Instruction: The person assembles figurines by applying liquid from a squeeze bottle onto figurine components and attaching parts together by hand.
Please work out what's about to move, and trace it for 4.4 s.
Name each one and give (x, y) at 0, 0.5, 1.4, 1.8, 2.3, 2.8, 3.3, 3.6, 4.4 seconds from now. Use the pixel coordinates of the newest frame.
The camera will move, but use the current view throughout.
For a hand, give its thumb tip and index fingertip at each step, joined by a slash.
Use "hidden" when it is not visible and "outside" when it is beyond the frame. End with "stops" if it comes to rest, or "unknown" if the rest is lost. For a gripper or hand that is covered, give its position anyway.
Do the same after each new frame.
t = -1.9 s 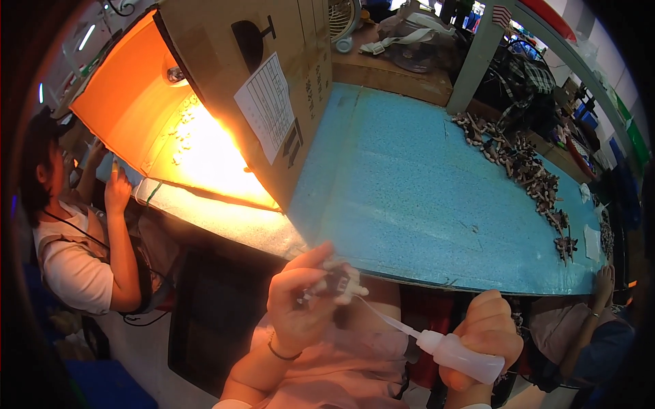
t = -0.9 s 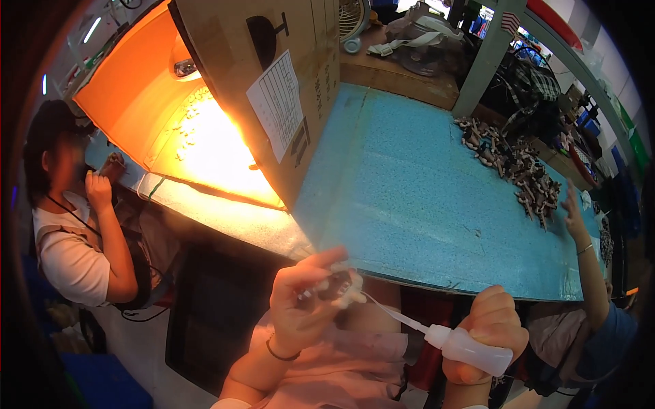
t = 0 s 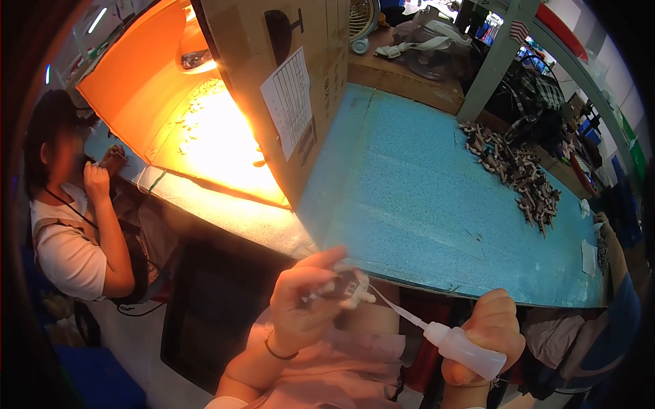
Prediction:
translucent squeeze bottle: (466, 351) (450, 202) (420, 169) stops
brown and white figurine body: (345, 287) (321, 279) (212, 267) (217, 262) (273, 268) (339, 287) (342, 297) (344, 301) (348, 304)
small beige figurine head piece: hidden hidden hidden hidden (295, 247) (362, 260) (371, 268) (361, 279) (355, 288)
left hand: (351, 306)/(325, 274) (332, 291)/(311, 267) (214, 277)/(211, 255) (215, 273)/(213, 252) (267, 285)/(269, 261) (334, 306)/(338, 283) (331, 317)/(339, 287) (331, 319)/(339, 289) (335, 322)/(345, 292)
right hand: (440, 389)/(477, 333) (448, 203)/(449, 195) (255, 223)/(247, 219) (254, 170)/(253, 166) (302, 247)/(298, 236) (369, 255)/(369, 243) (370, 271)/(377, 256) (366, 286)/(369, 267) (370, 287)/(360, 284)

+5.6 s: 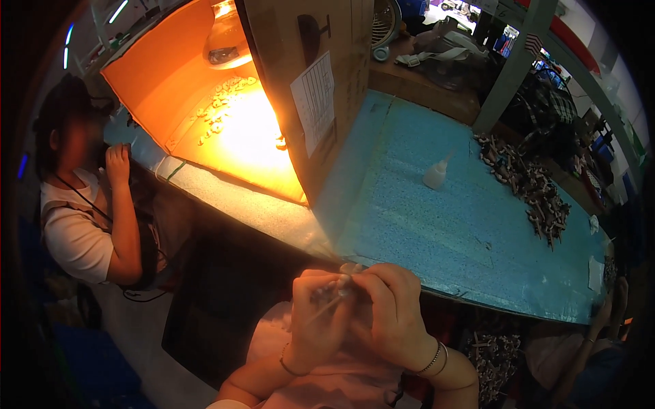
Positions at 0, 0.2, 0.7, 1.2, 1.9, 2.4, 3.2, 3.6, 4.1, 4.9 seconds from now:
translucent squeeze bottle: (436, 175) (436, 175) (436, 175) (436, 175) (436, 175) (436, 175) (436, 175) (436, 175) (436, 175) (439, 213)
brown and white figurine body: (338, 289) (354, 294) (383, 323) (385, 308) (405, 319) hidden hidden hidden hidden hidden
small beige figurine head piece: (351, 270) (362, 276) (382, 303) (395, 288) hidden hidden hidden hidden hidden hidden
brown and white figurine body: hidden hidden hidden hidden hidden hidden (504, 168) (490, 198) (381, 255) (336, 256)
left hand: (353, 299)/(334, 278) (363, 313)/(344, 284) (365, 301)/(373, 288) (396, 330)/(386, 269) (404, 337)/(401, 294) (419, 348)/(426, 317) (402, 344)/(413, 321) (413, 308)/(422, 291) (388, 262)/(390, 245) (345, 268)/(342, 242)
right hand: (355, 306)/(360, 276) (362, 304)/(376, 269) (378, 321)/(384, 290) (381, 318)/(402, 273) (390, 331)/(418, 285) (494, 356)/(512, 350) (496, 181)/(499, 168) (488, 210)/(490, 199) (398, 283)/(392, 250) (435, 221)/(441, 210)

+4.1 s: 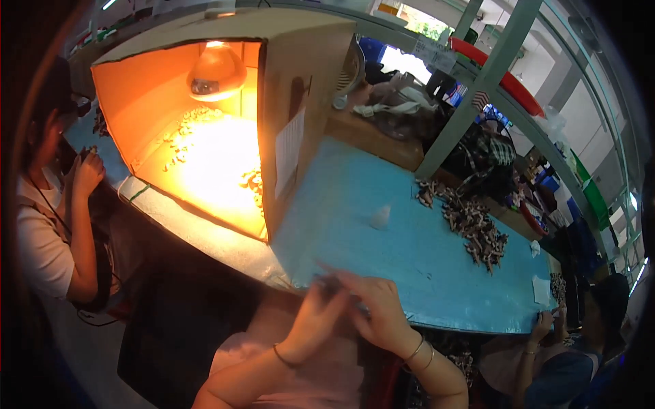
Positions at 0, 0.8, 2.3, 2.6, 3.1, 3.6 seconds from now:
translucent squeeze bottle: (381, 217) (385, 250) (420, 356) (422, 356) (421, 354) (422, 340)
brown and white figurine body: (336, 286) (297, 287) (319, 309) stops
left hand: (341, 293)/(342, 278) (306, 298)/(302, 275) (314, 317)/(303, 307) (316, 316)/(305, 305) (324, 320)/(303, 297) (320, 322)/(301, 298)
right hand: (352, 310)/(346, 282) (382, 256)/(387, 247) (400, 383)/(423, 348) (397, 379)/(423, 348) (403, 386)/(427, 345) (417, 378)/(430, 332)

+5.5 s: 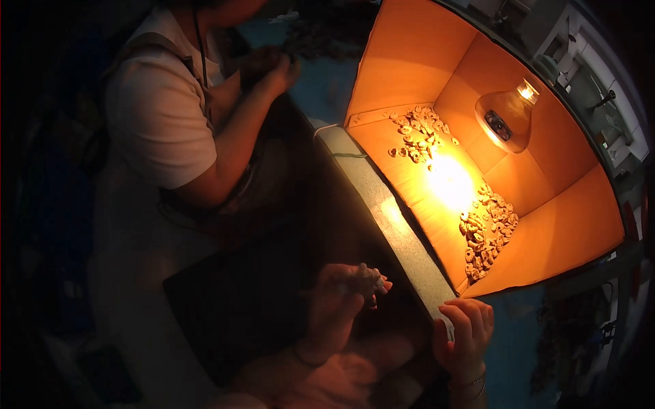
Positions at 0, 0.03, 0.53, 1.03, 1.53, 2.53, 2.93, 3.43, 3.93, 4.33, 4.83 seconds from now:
brown and white figurine body: (366, 282) (360, 284) (349, 286) (348, 295) (318, 181) (417, 308) (466, 380) (474, 392) (473, 393) (479, 384) (471, 375)
small beige figurine head piece: hidden hidden hidden hidden hidden (462, 330) (482, 368) (482, 383) (481, 387) (485, 378) (479, 367)
left hand: (347, 293)/(356, 270) (351, 299)/(352, 270) (352, 296)/(341, 291) (359, 299)/(337, 299) (324, 189)/(313, 172) (410, 317)/(406, 298) (455, 388)/(465, 371) (470, 397)/(471, 381) (464, 401)/(472, 385) (463, 391)/(475, 375) (459, 379)/(471, 369)
right hand: (451, 314)/(457, 308) (438, 298)/(444, 289) (468, 229)/(471, 227) (466, 228)/(468, 233) (460, 239)/(461, 237) (459, 338)/(460, 320) (480, 375)/(490, 365) (478, 391)/(491, 388) (475, 393)/(488, 390) (482, 396)/(496, 392) (477, 383)/(487, 377)

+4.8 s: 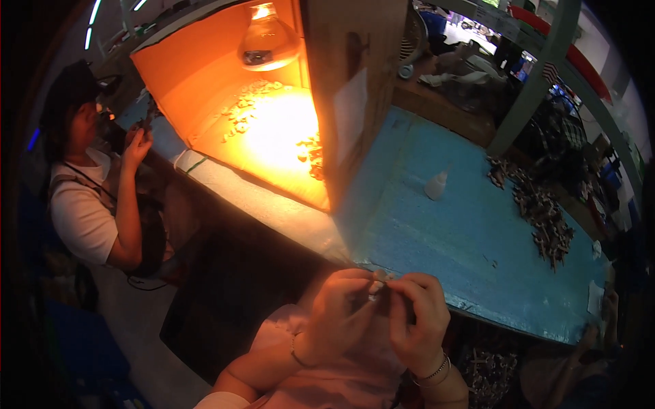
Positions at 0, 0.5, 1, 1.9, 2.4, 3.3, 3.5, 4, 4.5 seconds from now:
brown and white figurine body: (372, 289) (390, 295) (398, 293) (410, 304) (417, 316) (418, 322) (418, 323) (410, 321) (420, 327)
small beige figurine head piece: (380, 276) (397, 285) (410, 276) (413, 286) (423, 300) hidden hidden (408, 308) (421, 315)
left hand: (373, 299)/(363, 281) (393, 303)/(382, 285) (404, 316)/(391, 280) (406, 334)/(403, 279) (414, 346)/(406, 287) (406, 347)/(402, 303) (405, 341)/(402, 306) (400, 348)/(389, 296) (409, 348)/(403, 313)
right hand: (393, 296)/(392, 285) (410, 294)/(412, 286) (391, 298)/(421, 270) (394, 335)/(409, 269) (413, 337)/(429, 284) (438, 331)/(421, 295) (423, 319)/(422, 289) (412, 342)/(414, 299) (423, 343)/(425, 307)

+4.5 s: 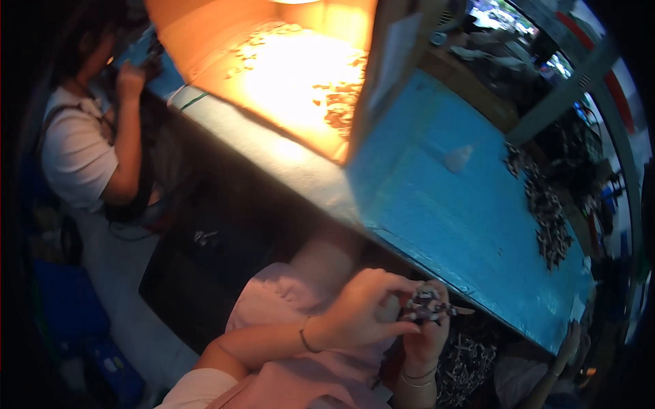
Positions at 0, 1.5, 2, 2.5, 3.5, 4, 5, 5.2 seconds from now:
brown and white figurine body: hidden hidden hidden hidden (544, 175) (523, 165) (495, 166) (495, 166)
left hand: (411, 327)/(411, 288) (227, 229)/(213, 220) unknown
right hand: (428, 325)/(429, 283) (458, 375)/(477, 374) (462, 375)/(477, 373) (460, 375)/(472, 373) (495, 350)/(506, 344) (514, 177)/(533, 169) (448, 172)/(468, 159) (449, 162)/(460, 153)

